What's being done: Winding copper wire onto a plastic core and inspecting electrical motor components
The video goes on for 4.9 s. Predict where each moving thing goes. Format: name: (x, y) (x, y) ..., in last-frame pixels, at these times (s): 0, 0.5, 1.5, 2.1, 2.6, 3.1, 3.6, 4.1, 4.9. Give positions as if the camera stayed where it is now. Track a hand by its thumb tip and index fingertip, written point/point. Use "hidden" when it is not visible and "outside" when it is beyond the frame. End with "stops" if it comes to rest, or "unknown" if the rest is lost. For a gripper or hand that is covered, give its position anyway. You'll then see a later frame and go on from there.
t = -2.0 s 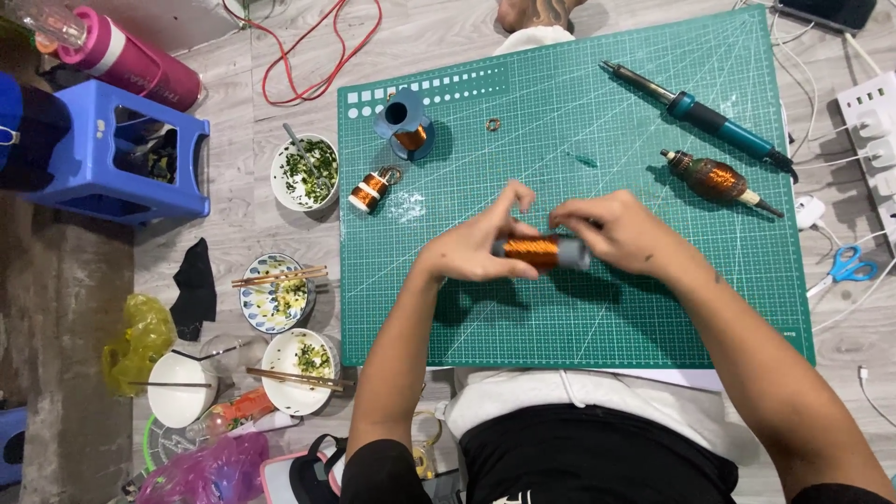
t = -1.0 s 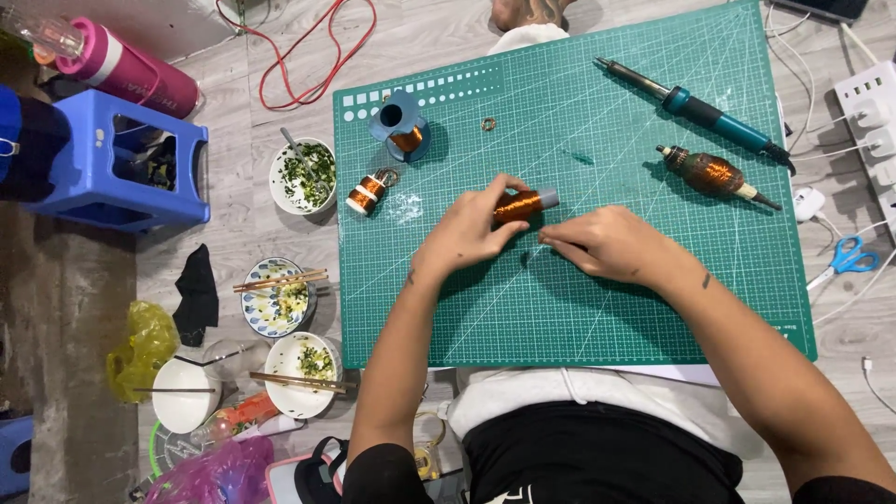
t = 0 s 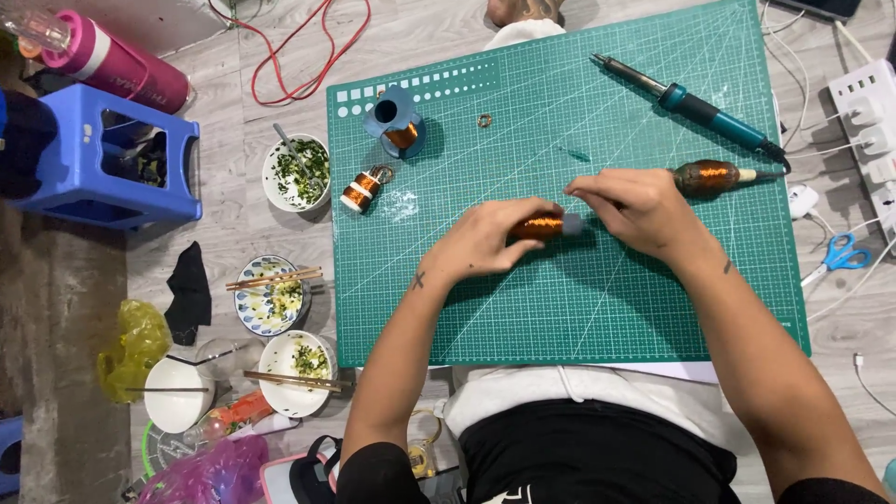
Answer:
gray plastic tube wound with copper wire: (540, 225) (522, 195) (538, 211) (522, 192) (491, 190) (477, 212) (479, 217) (476, 212) (467, 215)
motor armature with copper windings: (707, 178) (707, 178) (707, 178) (707, 178) (707, 178) (707, 178) (707, 178) (707, 178) (676, 176)
left hand: (540, 243)/(559, 206) (531, 213)/(537, 168) (544, 231)/(557, 191) (535, 216)/(536, 168) (505, 205)/(505, 173) (494, 219)/(488, 192) (494, 228)/(493, 196) (491, 223)/(489, 192) (480, 222)/(479, 197)
right hand: (578, 184)/(562, 182) (563, 215)/(556, 217) (581, 209)/(577, 197) outside (732, 371)/(731, 367) (756, 248)/(758, 223) (740, 270)/(766, 196) (742, 271)/(775, 207) (707, 192)/(657, 150)

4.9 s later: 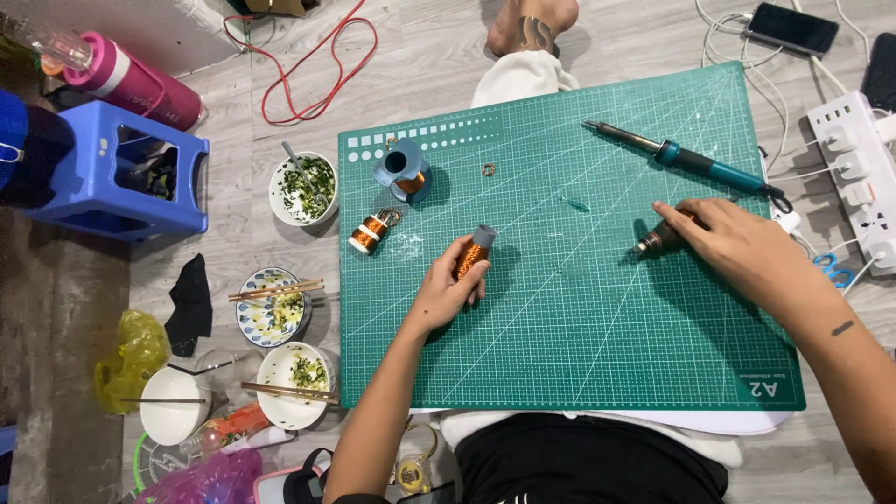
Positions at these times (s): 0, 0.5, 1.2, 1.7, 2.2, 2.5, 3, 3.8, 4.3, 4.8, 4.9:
gray plastic tube wound with copper wire: (473, 256) (310, 293) (366, 374) (475, 308) (503, 236) (504, 236) (509, 241) (542, 272) (498, 235) (537, 263) (540, 266)
motor armature with copper windings: (676, 231) (632, 195) (613, 187) (625, 192) stops
left hand: (486, 265)/(485, 237) (327, 292)/(323, 273) (386, 406)/(390, 351) (493, 328)/(500, 287) (518, 252)/(510, 216) (517, 250)/(511, 214) (521, 257)/(513, 222) (542, 289)/(547, 246) (510, 247)/(506, 211) (533, 279)/(538, 231) (536, 283)/(545, 235)
right hand: (705, 244)/(658, 202) (661, 203)/(638, 155) (642, 194)/(609, 150) (518, 313)/(489, 287) (544, 252)/(531, 242) (543, 258)/(540, 257) (545, 265)/(548, 268) (560, 248)/(548, 240) (538, 259)/(542, 260) (564, 235)/(562, 238) (567, 231)/(563, 234)

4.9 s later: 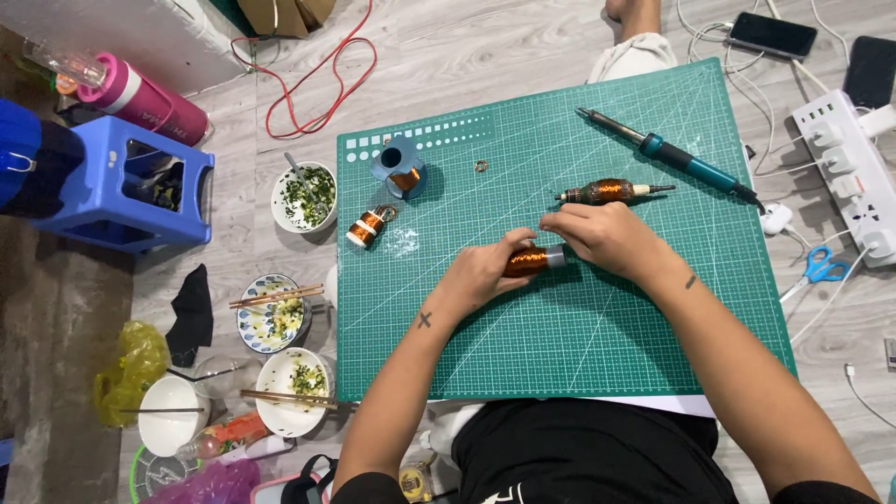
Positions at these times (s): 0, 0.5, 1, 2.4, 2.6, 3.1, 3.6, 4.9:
gray plastic tube wound with copper wire: (528, 260) (500, 236) (504, 237) (497, 229) (513, 241) (507, 247) (527, 266) (502, 229)
left hand: (525, 277)/(532, 229) (521, 247)/(509, 212) (511, 251)/(508, 215) (508, 240)/(497, 212) (518, 255)/(520, 222) (515, 261)/(516, 217) (524, 279)/(539, 243) (520, 243)/(513, 207)
right hand: (553, 224)/(549, 227) (543, 251)/(540, 250) (538, 249)/(536, 252) (550, 241)/(535, 240) (552, 238)/(537, 235) (547, 245)/(537, 245) (554, 223)/(550, 226) (537, 242)/(539, 241)

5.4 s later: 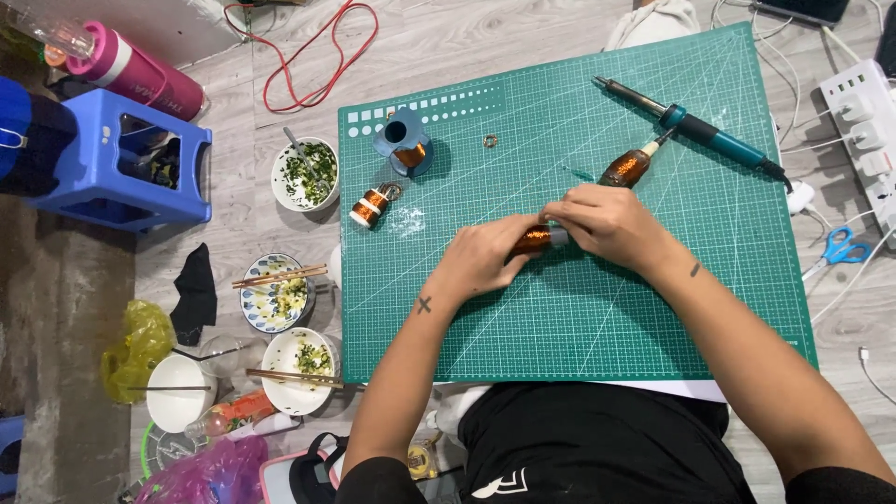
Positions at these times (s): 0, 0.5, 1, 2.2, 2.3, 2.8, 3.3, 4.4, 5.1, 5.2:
gray plastic tube wound with copper wire: (532, 239) (506, 215) (489, 203) (400, 196) (396, 203) (478, 223) (514, 229) (545, 298) (535, 253) (519, 229)
left hand: (525, 253)/(540, 214) (528, 228)/(523, 187) (507, 213)/(499, 175) (426, 210)/(405, 168) (422, 217)/(401, 175) (497, 240)/(496, 191) (516, 251)/(525, 208) (534, 306)/(553, 260) (528, 266)/(534, 227) (516, 246)/(519, 209)
right hand: (555, 211)/(546, 211) (547, 216)/(547, 220) (635, 179)/(600, 147) (666, 173)/(641, 136) (665, 172)/(639, 132) (520, 240)/(498, 219) (550, 257)/(542, 255) (572, 252)/(551, 265) (569, 237)/(550, 240) (563, 262)/(542, 258)

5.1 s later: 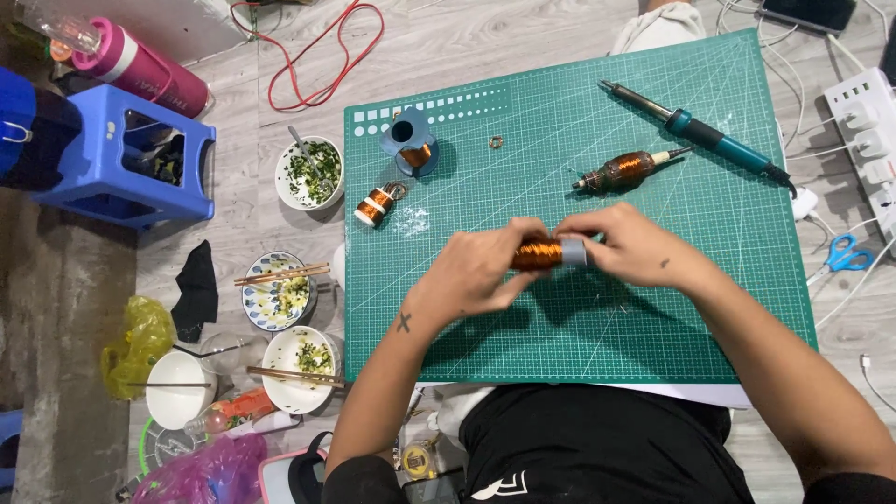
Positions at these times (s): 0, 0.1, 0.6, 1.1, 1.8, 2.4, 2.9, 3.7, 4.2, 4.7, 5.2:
gray plastic tube wound with copper wire: (540, 253) (525, 230) (538, 251) (539, 255) (524, 239) (512, 247) (501, 204) (459, 184) (500, 202) (508, 203) (533, 238)
left hand: (533, 267)/(540, 228) (522, 247)/(526, 210) (543, 266)/(551, 223) (547, 271)/(560, 227) (539, 256)/(548, 204) (525, 264)/(541, 220) (500, 204)/(517, 172) (453, 180)/(468, 160) (513, 207)/(513, 169) (526, 211)/(517, 178) (526, 255)/(542, 216)
right hand: (575, 239)/(555, 241) (568, 264)/(546, 260) (582, 243)/(570, 245) (585, 223)/(569, 223) (571, 240)/(560, 246) (564, 245)/(553, 247) (555, 246)/(541, 240) (567, 214)/(548, 210) (556, 227)/(539, 199) (552, 219)/(539, 212) (561, 221)/(552, 217)

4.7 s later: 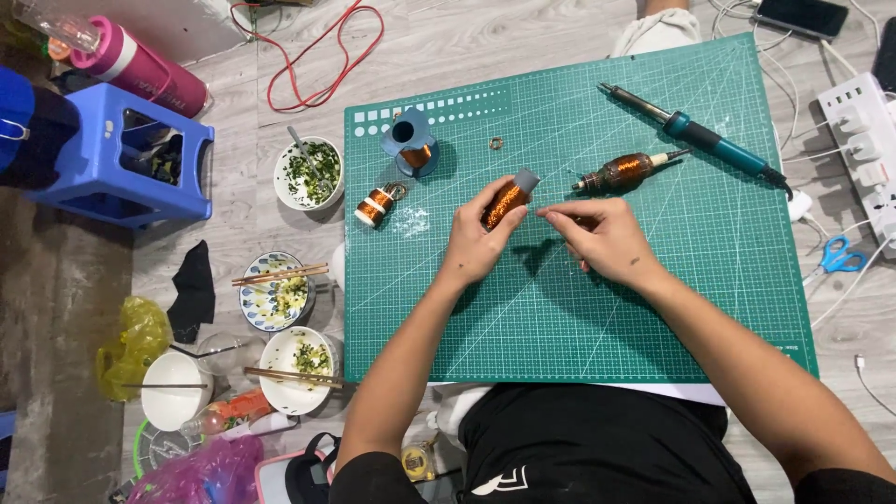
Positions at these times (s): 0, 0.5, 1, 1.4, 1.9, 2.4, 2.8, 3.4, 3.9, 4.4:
gray plastic tube wound with copper wire: (508, 202) (533, 237) (527, 232) (507, 206) (502, 204) (503, 208) (506, 208) (524, 214) (515, 214) (509, 216)
left hand: (526, 209)/(517, 177) (526, 254)/(542, 215) (544, 251)/(554, 210) (523, 211)/(525, 180) (508, 195)/(515, 177) (510, 194)/(515, 178) (512, 196)/(518, 179) (541, 217)/(539, 195) (531, 215)/(532, 192) (518, 205)/(526, 190)
right hand: (552, 218)/(539, 211) (561, 220)/(552, 216) (567, 221)/(550, 210) (556, 237)/(543, 186) (575, 192)/(560, 206) (563, 215)/(562, 189) (563, 219)/(562, 204) (590, 181)/(584, 194) (595, 198)/(578, 194) (588, 194)/(584, 187)

